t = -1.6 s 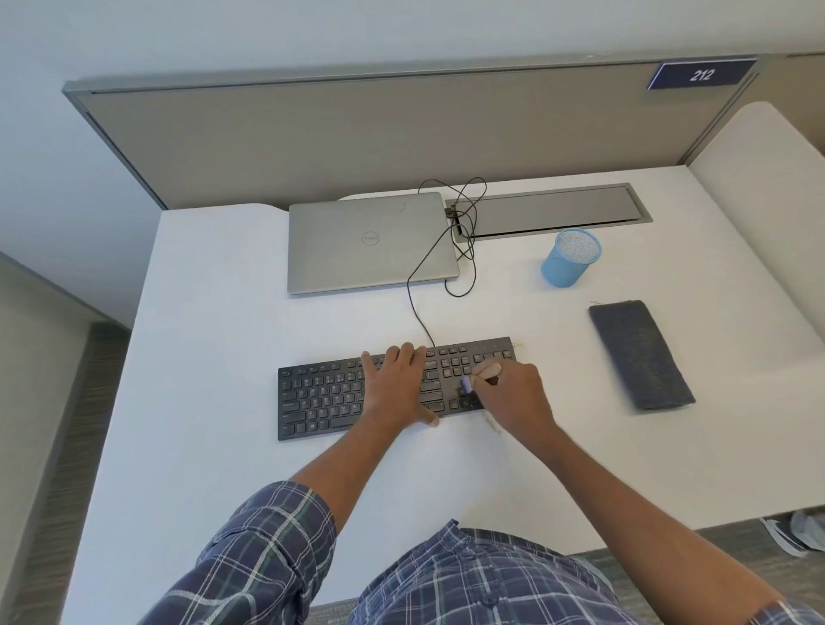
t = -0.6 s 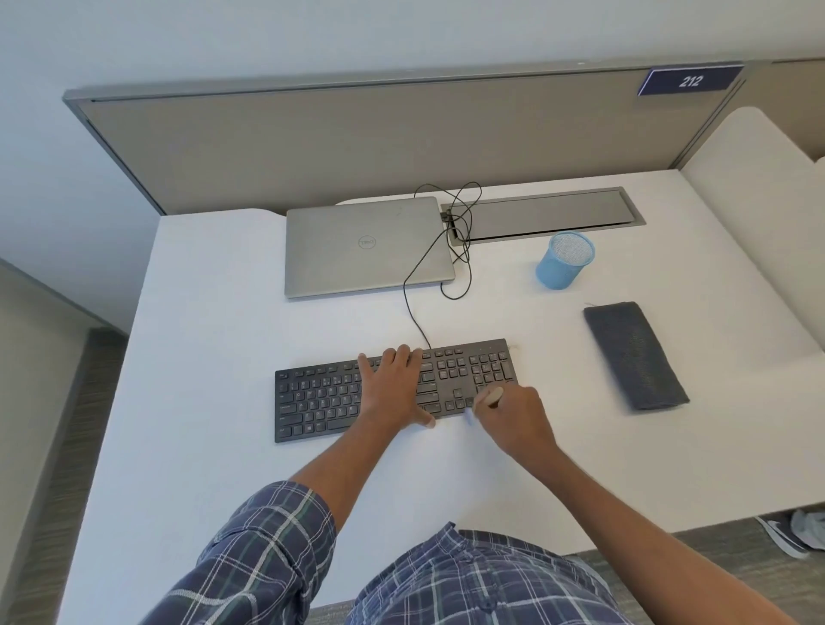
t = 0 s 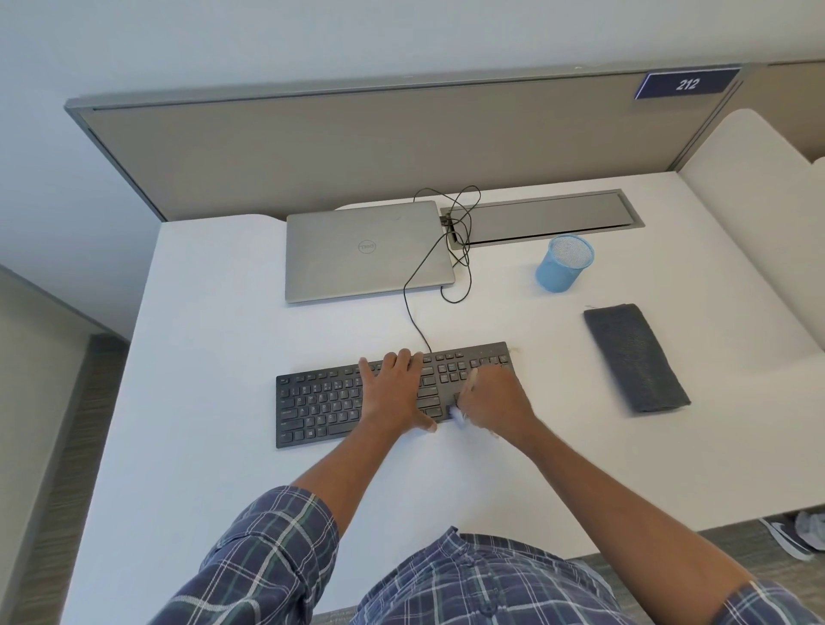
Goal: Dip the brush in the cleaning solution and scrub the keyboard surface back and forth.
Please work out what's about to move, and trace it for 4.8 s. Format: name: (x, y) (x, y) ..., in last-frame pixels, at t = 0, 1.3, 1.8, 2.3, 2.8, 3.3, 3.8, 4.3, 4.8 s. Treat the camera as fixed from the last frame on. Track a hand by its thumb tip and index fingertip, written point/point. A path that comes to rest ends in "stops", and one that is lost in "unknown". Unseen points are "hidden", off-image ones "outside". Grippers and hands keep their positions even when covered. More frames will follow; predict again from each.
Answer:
small wooden-handled brush: (464, 399) (468, 396) (490, 368) (492, 355) (490, 340) (499, 359) (502, 350) (500, 337) (512, 326)
right hand: (475, 403)/(473, 409) (469, 403)/(460, 410) (486, 372)/(483, 373) (481, 359)/(487, 363) (486, 346)/(485, 349) (505, 360)/(499, 370) (501, 359)/(499, 369) (505, 350)/(503, 362) (518, 332)/(510, 342)

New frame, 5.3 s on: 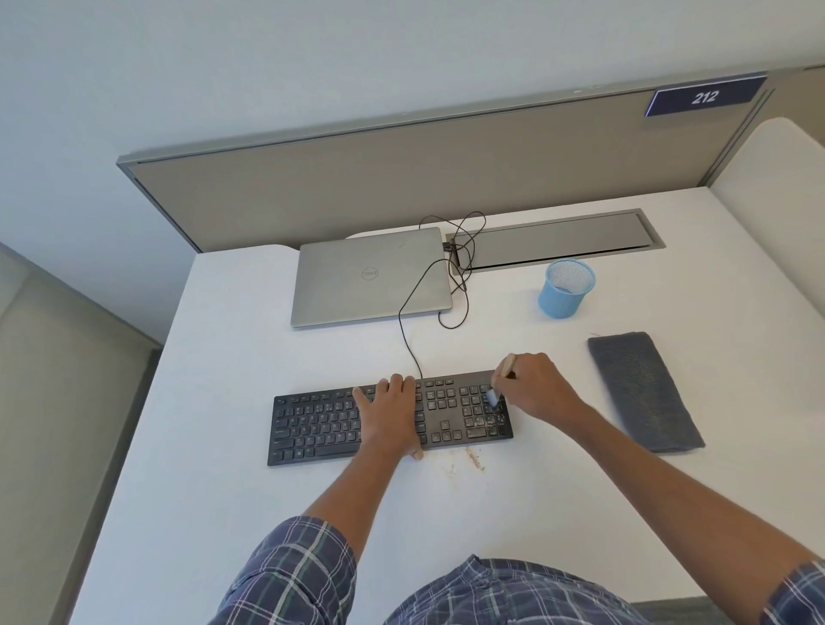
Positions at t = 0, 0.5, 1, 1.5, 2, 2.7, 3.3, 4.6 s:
small wooden-handled brush: (499, 379) (498, 384) (495, 366) (500, 356) (510, 377) (503, 368) (468, 366) (493, 367)
right hand: (508, 383)/(503, 400) (506, 395)/(502, 410) (494, 378)/(493, 390) (504, 365)/(500, 380) (517, 383)/(513, 396) (512, 375)/(507, 390) (474, 370)/(467, 380) (504, 377)/(498, 380)

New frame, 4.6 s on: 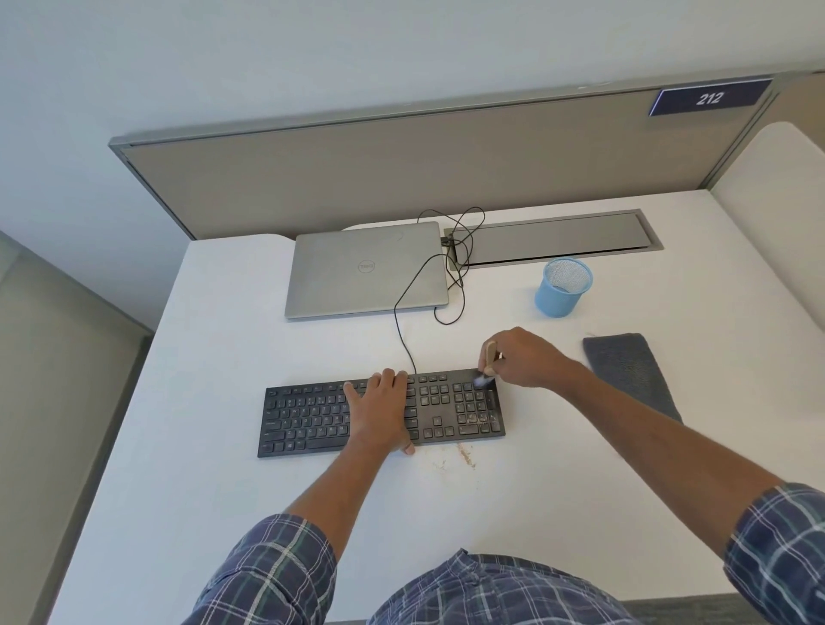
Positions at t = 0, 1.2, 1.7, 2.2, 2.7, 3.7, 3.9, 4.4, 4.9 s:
small wooden-handled brush: (487, 365) (477, 368) (485, 372) (464, 365) (470, 355) (487, 359) (491, 369) (495, 370) (457, 370)
right hand: (498, 374)/(492, 378) (479, 367)/(485, 375) (491, 384)/(490, 382) (462, 370)/(474, 378) (467, 361)/(475, 365) (483, 369)/(491, 370) (491, 378)/(500, 379) (494, 376)/(505, 379) (462, 368)/(464, 390)

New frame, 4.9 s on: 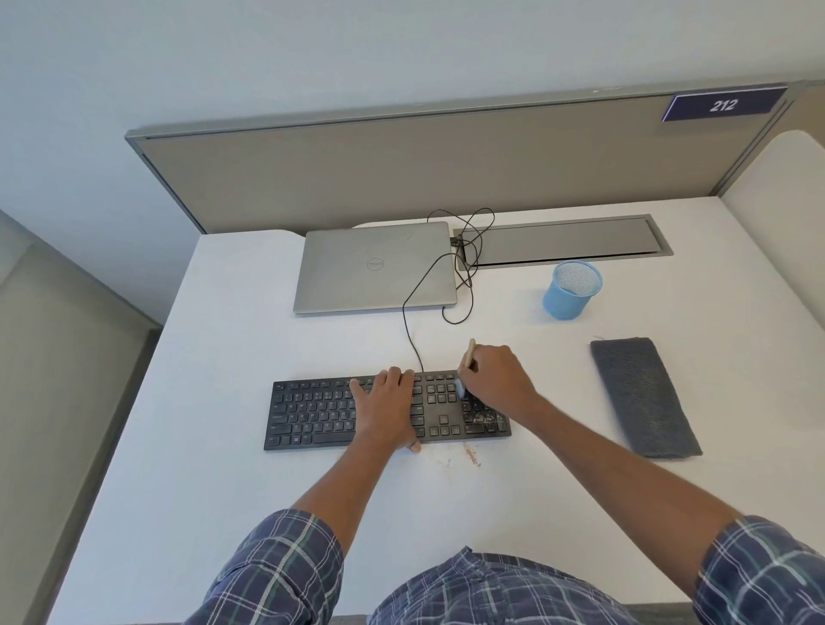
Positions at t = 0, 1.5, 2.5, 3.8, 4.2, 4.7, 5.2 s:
small wooden-handled brush: (465, 369) (483, 383) (494, 353) (507, 363) (517, 394) (518, 386) (523, 426)
right hand: (470, 367)/(472, 389) (491, 395)/(494, 393) (496, 361)/(498, 363) (515, 371)/(506, 377) (517, 399)/(516, 410) (515, 394)/(513, 399) (521, 432)/(516, 436)

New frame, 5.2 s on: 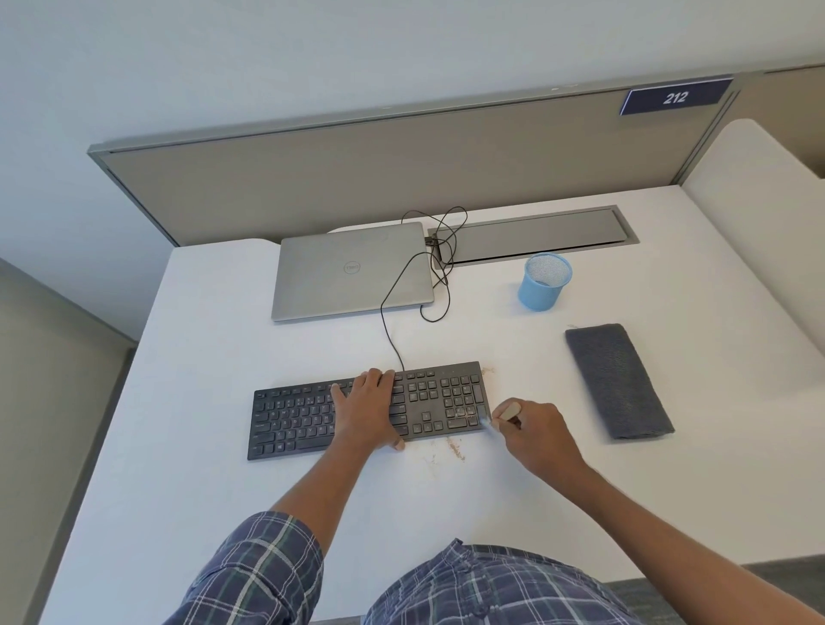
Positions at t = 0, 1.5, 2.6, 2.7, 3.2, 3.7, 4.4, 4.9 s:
small wooden-handled brush: (503, 416) (485, 384) (462, 388) (471, 388) (481, 381) (489, 387) (469, 374) (470, 362)
right hand: (501, 422)/(496, 427) (493, 394)/(498, 403) (472, 396)/(462, 401) (483, 396)/(473, 402) (491, 388)/(484, 396) (503, 396)/(494, 401) (464, 377)/(469, 389) (469, 368)/(469, 378)

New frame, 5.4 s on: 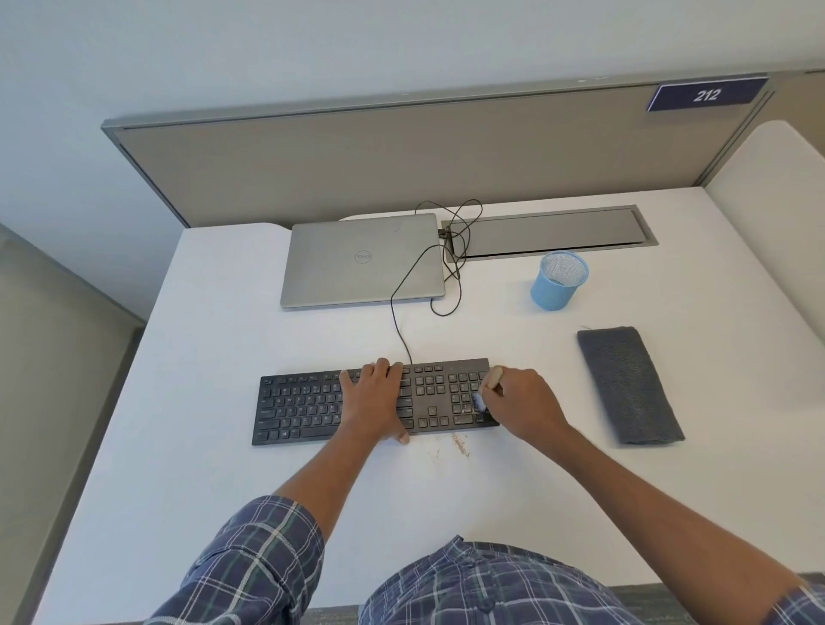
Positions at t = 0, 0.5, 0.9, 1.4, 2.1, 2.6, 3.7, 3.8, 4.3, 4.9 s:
small wooden-handled brush: (487, 388) (471, 384) (445, 383) (481, 383) (479, 381) (464, 373) (468, 392) (474, 398) (458, 381) (459, 391)
right hand: (491, 388)/(489, 400) (474, 387)/(475, 398) (451, 390)/(446, 394) (488, 383)/(493, 389) (482, 393)/(486, 393) (457, 384)/(460, 386) (472, 404)/(476, 412) (477, 410)/(487, 416) (471, 388)/(466, 407) (469, 397)/(466, 417)

